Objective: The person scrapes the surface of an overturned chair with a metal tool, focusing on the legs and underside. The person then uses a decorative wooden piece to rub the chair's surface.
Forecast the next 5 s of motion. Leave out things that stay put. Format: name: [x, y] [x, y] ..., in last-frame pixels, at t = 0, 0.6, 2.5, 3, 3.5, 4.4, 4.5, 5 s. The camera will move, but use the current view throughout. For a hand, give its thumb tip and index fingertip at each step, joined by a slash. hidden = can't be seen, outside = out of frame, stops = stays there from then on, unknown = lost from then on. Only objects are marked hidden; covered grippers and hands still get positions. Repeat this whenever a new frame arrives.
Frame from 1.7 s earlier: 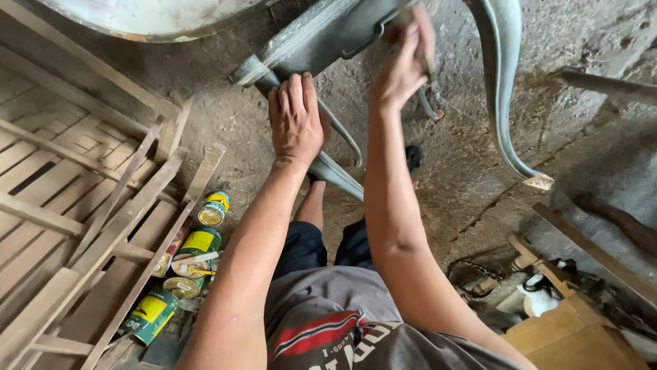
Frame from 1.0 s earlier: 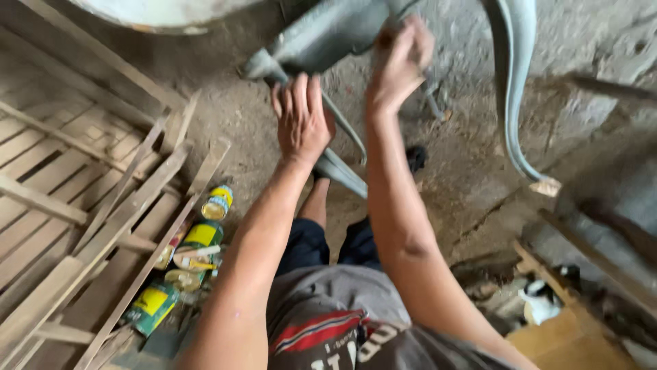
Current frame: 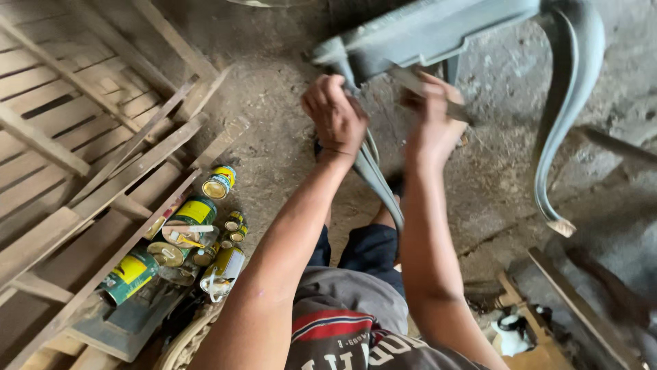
metal scraper blade: [426, 90] [454, 113] [397, 170] [417, 171] [421, 164] [442, 144] [437, 151] [409, 164]
scalloped wooden piece with putty: hidden hidden hidden hidden hidden [373, 165] [371, 176] [334, 163]
left hand: [349, 94]/[344, 76] [385, 122]/[377, 121] unknown
right hand: [432, 87]/[421, 79] [452, 119]/[444, 125] [396, 181]/[400, 172] [415, 182]/[418, 173] [419, 177]/[422, 170] [430, 164]/[417, 164] [429, 169]/[417, 167] [416, 179]/[413, 167]

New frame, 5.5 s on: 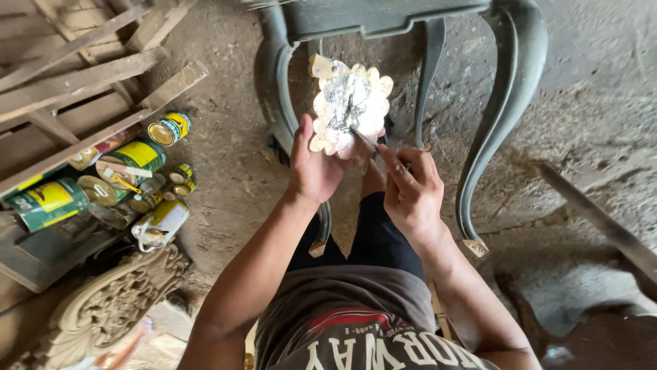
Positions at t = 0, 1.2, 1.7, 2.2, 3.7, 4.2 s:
metal scraper blade: [374, 150] outside outside outside outside outside
scalloped wooden piece with putty: [350, 106] [364, 80] [359, 74] [327, 84] [305, 96] [302, 99]
left hand: [299, 115]/[350, 98] [319, 82]/[359, 68] [315, 83]/[353, 64] [278, 77]/[317, 68] [259, 98]/[299, 85] [260, 98]/[300, 87]
right hand: [393, 165]/[381, 146] outside outside outside [470, 10]/outside [442, 14]/outside

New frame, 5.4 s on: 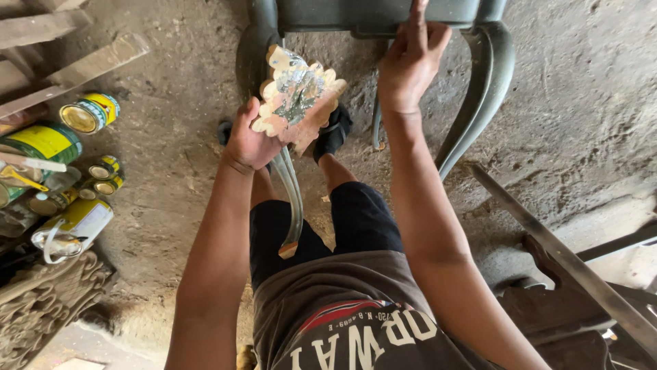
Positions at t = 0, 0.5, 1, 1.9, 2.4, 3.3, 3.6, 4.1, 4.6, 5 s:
right hand: [413, 29]/outside [409, 24]/[404, 16] [426, 24]/outside [433, 27]/outside [442, 26]/outside [482, 29]/outside [457, 37]/[460, 7] [473, 28]/outside [480, 21]/[463, 23] [500, 14]/[490, 12]

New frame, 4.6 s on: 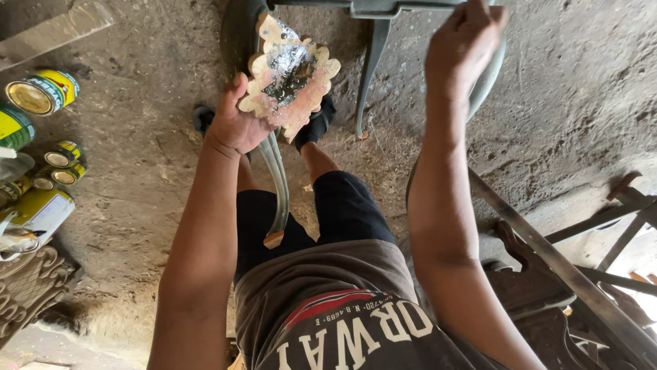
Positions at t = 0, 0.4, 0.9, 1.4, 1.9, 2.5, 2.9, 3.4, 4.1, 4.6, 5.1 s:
metal scraper blade: hidden hidden hidden hidden hidden hidden [397, 84] [361, 313] [382, 297] [418, 116] [385, 49]
scalloped wooden piece with putty: [289, 77] [289, 77] [285, 77] [286, 74] [281, 76] [280, 78] [290, 96] [301, 261] [314, 297] [352, 271] [334, 285]
left hand: [240, 76]/[285, 69] [238, 78]/[284, 69] [235, 77]/[283, 67] [236, 73]/[282, 66] [232, 73]/[280, 65] [227, 77]/[272, 69] [225, 95]/[282, 89] [241, 291]/[294, 244] [253, 339]/[304, 269] [294, 365]/[353, 209] outside/[328, 218]
right hand: [472, 6]/[456, 8] [490, 1]/outside [474, 16]/outside [471, 16]/outside [482, 10]/[472, 0] [413, 12]/outside [410, 108]/[409, 86] [386, 322]/[380, 323] [389, 306]/[390, 305] [416, 138]/[421, 121] [377, 74]/[386, 56]

